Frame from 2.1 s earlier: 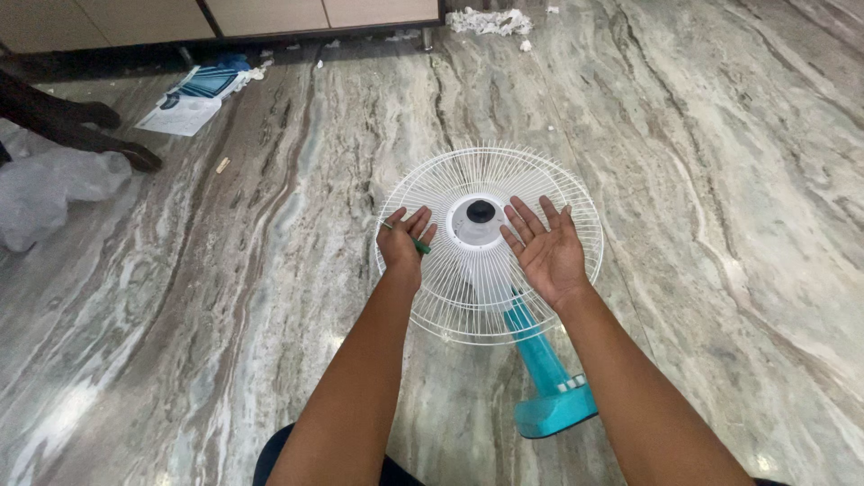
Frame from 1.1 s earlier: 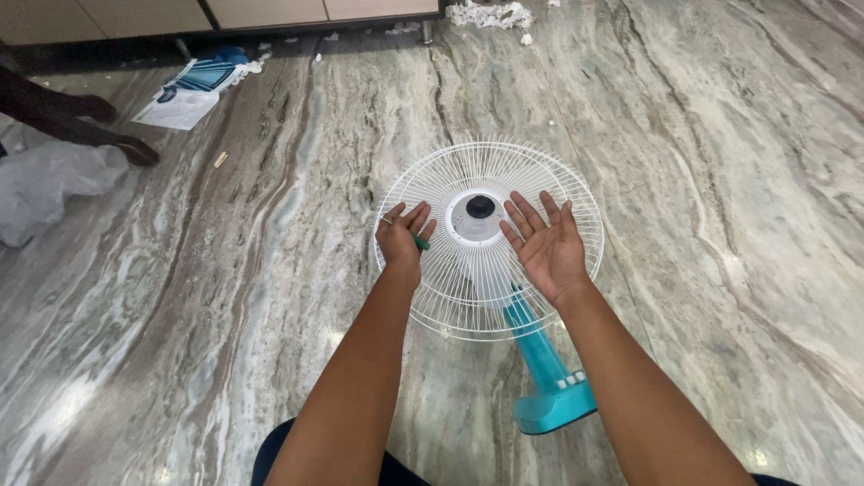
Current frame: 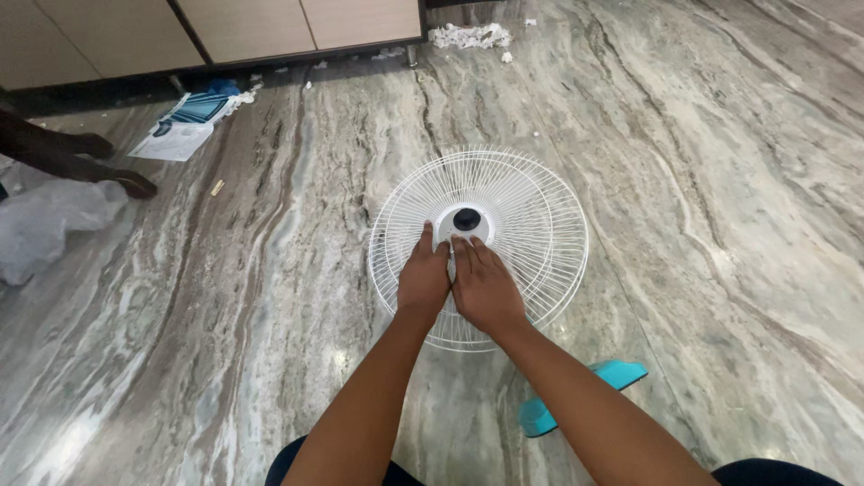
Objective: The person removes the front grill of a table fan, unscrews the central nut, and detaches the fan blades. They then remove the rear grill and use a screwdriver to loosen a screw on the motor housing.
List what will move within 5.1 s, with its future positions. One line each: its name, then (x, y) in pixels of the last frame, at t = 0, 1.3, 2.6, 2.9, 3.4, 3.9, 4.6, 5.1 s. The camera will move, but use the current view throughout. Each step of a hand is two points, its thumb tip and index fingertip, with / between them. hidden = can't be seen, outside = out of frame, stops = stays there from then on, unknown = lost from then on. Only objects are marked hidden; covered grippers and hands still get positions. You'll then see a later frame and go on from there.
white wire front grill: (470, 235) (470, 233) (512, 201) (602, 161) (801, 204) (699, 232) (680, 237) (651, 249)
teal and white table fan: (493, 300) (493, 300) (493, 300) (493, 300) (493, 300) (493, 300) (499, 280) (495, 289)
green-handled screwdriver: hidden hidden (390, 197) (509, 127) hidden hidden hidden hidden
left hand: (440, 264)/(445, 246) (391, 259)/(381, 278) (444, 191)/(421, 195) (576, 150)/(543, 132) (739, 265)/(736, 225) (674, 283)/(692, 258) (491, 203)/(484, 195) (379, 252)/(357, 237)
right hand: (458, 275)/(457, 240) (457, 270)/(462, 244) (518, 237)/(523, 210) (610, 198)/(607, 180) (788, 236)/(718, 222) (796, 281)/(726, 280) (726, 300)/(709, 300) (674, 270)/(730, 276)

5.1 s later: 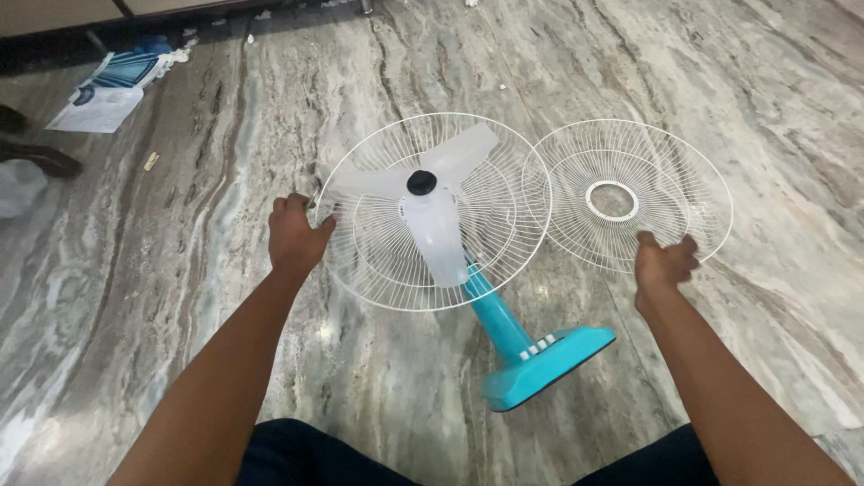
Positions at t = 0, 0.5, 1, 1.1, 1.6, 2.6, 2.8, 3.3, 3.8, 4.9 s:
teal and white table fan: (459, 259) (446, 260) (410, 205) (402, 197) (403, 189) (362, 200) (354, 194) (361, 202) stops
green-handled screwdriver: hidden hidden hidden hidden hidden hidden (173, 221) outside outside (287, 4)
translucent three-blade propeller: (424, 196) (424, 196) (424, 196) (424, 196) (404, 106) (364, 146) (366, 152) (379, 160) (389, 160) (390, 165)
left hand: (332, 225)/(307, 209) (313, 233)/(319, 236) (246, 164)/(257, 163) (234, 151)/(246, 153) (237, 123)/(244, 116) (179, 201)/(179, 184) (197, 201)/(181, 194) (300, 45)/outside (340, 83)/(281, 55) (342, 78)/(284, 50)
right hand: (637, 232)/(692, 237) (525, 231)/(534, 206) (503, 190)/(514, 158) (497, 190)/(510, 156) (406, 138)/(417, 74) (332, 197)/(321, 102) (346, 202)/(338, 109) (338, 186)/(388, 103) (353, 197)/(403, 104) (379, 194)/(413, 209)

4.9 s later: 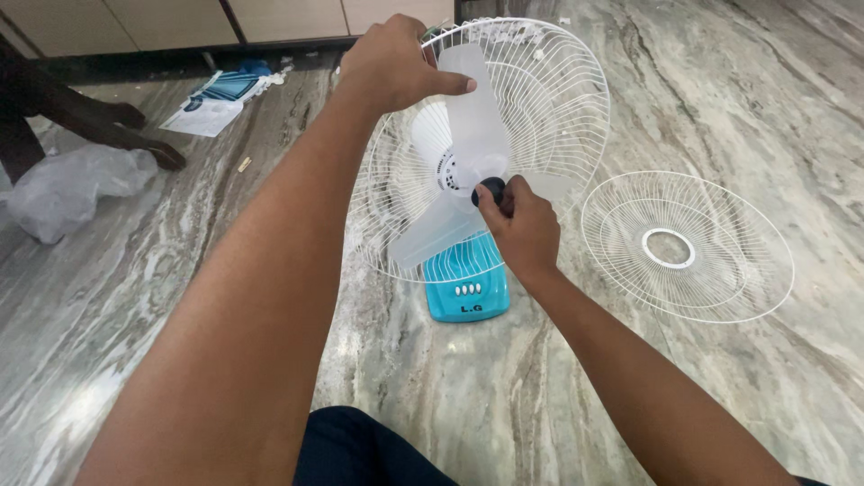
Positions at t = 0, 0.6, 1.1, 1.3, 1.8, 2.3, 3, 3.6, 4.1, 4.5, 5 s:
teal and white table fan: (462, 196) (459, 198) (459, 195) (459, 196) (462, 194) (459, 194) (463, 195) (494, 199) stops
black central nut: (490, 192) (486, 195) (486, 194) (486, 194) (486, 192) (483, 191) (489, 193) (519, 202) (506, 203) stops
green-handled screwdriver: (435, 35) (431, 38) (432, 36) (432, 36) (431, 35) (428, 36) (431, 35) (476, 36) (458, 38) stops
translucent three-blade propeller: (477, 175) (474, 179) (474, 176) (474, 177) (476, 176) (473, 175) (479, 177) (512, 184) (501, 186) stops
left hand: (466, 94)/(421, 70) (465, 98)/(421, 75) (463, 99)/(419, 78) (464, 98)/(419, 78) (466, 96)/(420, 75) (463, 96)/(417, 76) (469, 95)/(422, 79) (512, 99)/(463, 73) (487, 106)/(444, 83) (485, 104)/(444, 77) (483, 106)/(449, 78)
right hand: (477, 192)/(502, 210) (474, 195)/(499, 209) (472, 196)/(501, 207) (472, 197)/(501, 204) (477, 196)/(501, 218) (482, 184)/(479, 223) (492, 187)/(491, 222) (530, 192)/(524, 221) (516, 198)/(510, 239) (493, 215)/(521, 230) (532, 205)/(529, 259)

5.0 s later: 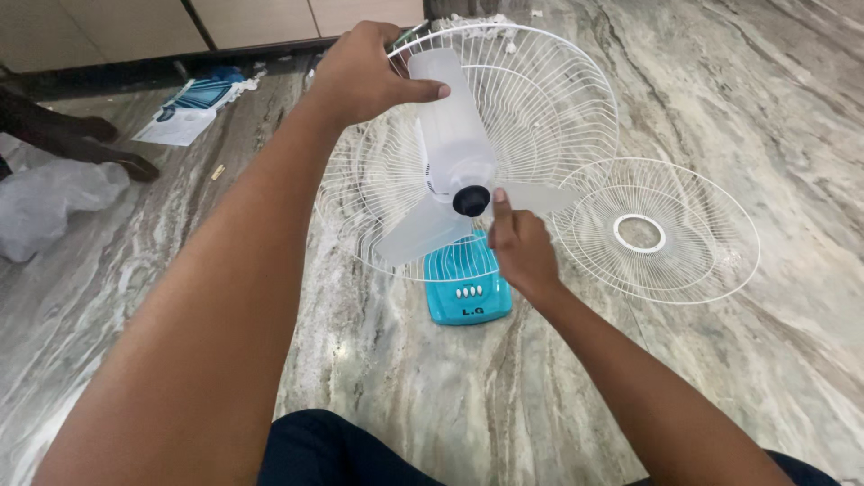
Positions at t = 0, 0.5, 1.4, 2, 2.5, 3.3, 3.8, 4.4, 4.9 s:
black central nut: (471, 201) (471, 201) (478, 187) (478, 181) (469, 185) (479, 182) (472, 183) (478, 172) (480, 181)
green-handled screwdriver: (408, 34) (416, 31) (445, 227) (461, 219) (438, 209) (433, 196) (435, 192) (458, 233) (457, 222)
translucent three-blade propeller: (466, 181) (472, 183) (465, 163) (465, 163) (465, 163) (465, 163) (465, 163) (468, 153) (469, 163)
left hand: (443, 104)/(408, 76) (445, 101)/(409, 65) (466, 202)/(460, 193) (473, 202)/(465, 182) (454, 193)/(454, 173) (460, 190)/(453, 178) (461, 171)/(445, 181) (476, 208)/(470, 188) (475, 201)/(473, 178)
right hand: (500, 199)/(501, 254) (602, 312)/(627, 313) (480, 213)/(483, 189) (478, 204)/(482, 178) (464, 202)/(481, 187) (483, 178)/(477, 201) (485, 194)/(484, 181) (491, 200)/(493, 186) (500, 202)/(496, 190)

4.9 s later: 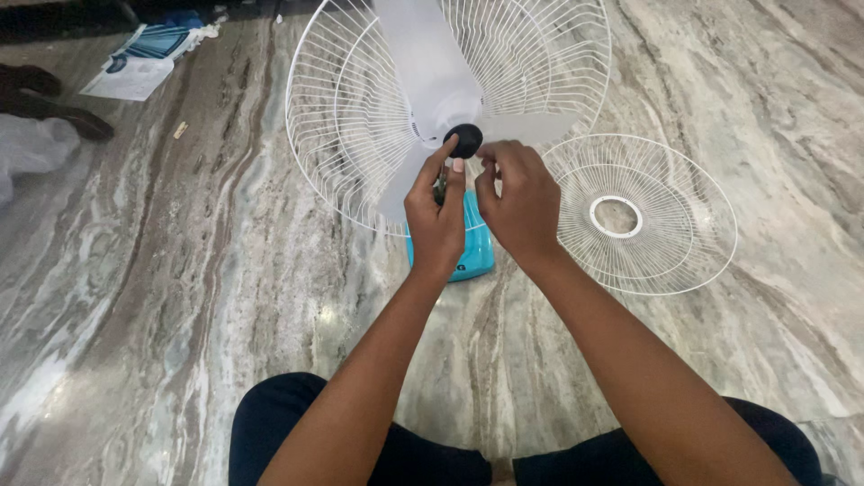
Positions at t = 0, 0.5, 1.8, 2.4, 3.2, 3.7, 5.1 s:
black central nut: (464, 140) (463, 142) (482, 127) (475, 127) (478, 130) (481, 133) (483, 139)
green-handled screwdriver: (440, 188) (432, 188) (426, 173) (425, 171) (429, 156) (430, 156) outside
translucent three-blade propeller: (454, 120) (453, 128) (470, 103) (464, 102) (471, 105) (471, 113) (471, 113)
left hand: (460, 164)/(458, 138) (455, 166)/(450, 141) (452, 153)/(458, 133) (451, 150)/(456, 129) (457, 142)/(461, 119) (459, 143)/(463, 118) (427, 3)/outside
right hand: (488, 165)/(483, 151) (488, 176)/(481, 151) (488, 163)/(499, 119) (482, 168)/(493, 135) (469, 176)/(468, 152) (479, 157)/(486, 125) (474, 157)/(493, 129)

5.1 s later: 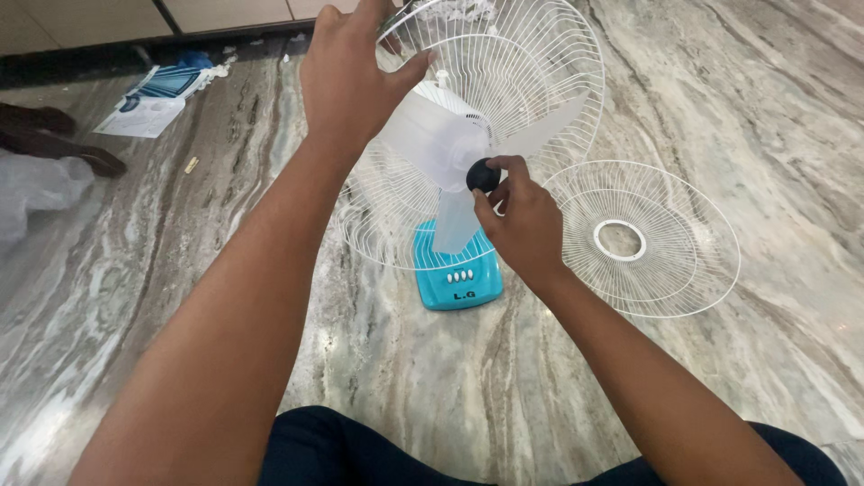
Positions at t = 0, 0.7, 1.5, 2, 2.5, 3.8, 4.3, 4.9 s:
teal and white table fan: (459, 175) (461, 176) (463, 174) (467, 174) (464, 174) (478, 175) stops
black central nut: (483, 175) (486, 180) (484, 177) (489, 179) (483, 179) (612, 199) (631, 274) (616, 269)
left hand: (428, 59)/(396, 8) (419, 50)/(385, 13) (415, 53)/(385, 14) (415, 51)/(385, 13) (413, 51)/(383, 12) (420, 60)/(390, 40) (393, 67)/(364, 57) (404, 52)/(374, 50)
right hand: (475, 193)/(492, 167) (501, 170)/(482, 196) (483, 169)/(472, 206) (512, 167)/(466, 215) (474, 193)/(478, 208) (615, 203)/(623, 196) (627, 280)/(630, 276) (625, 249)/(627, 242)

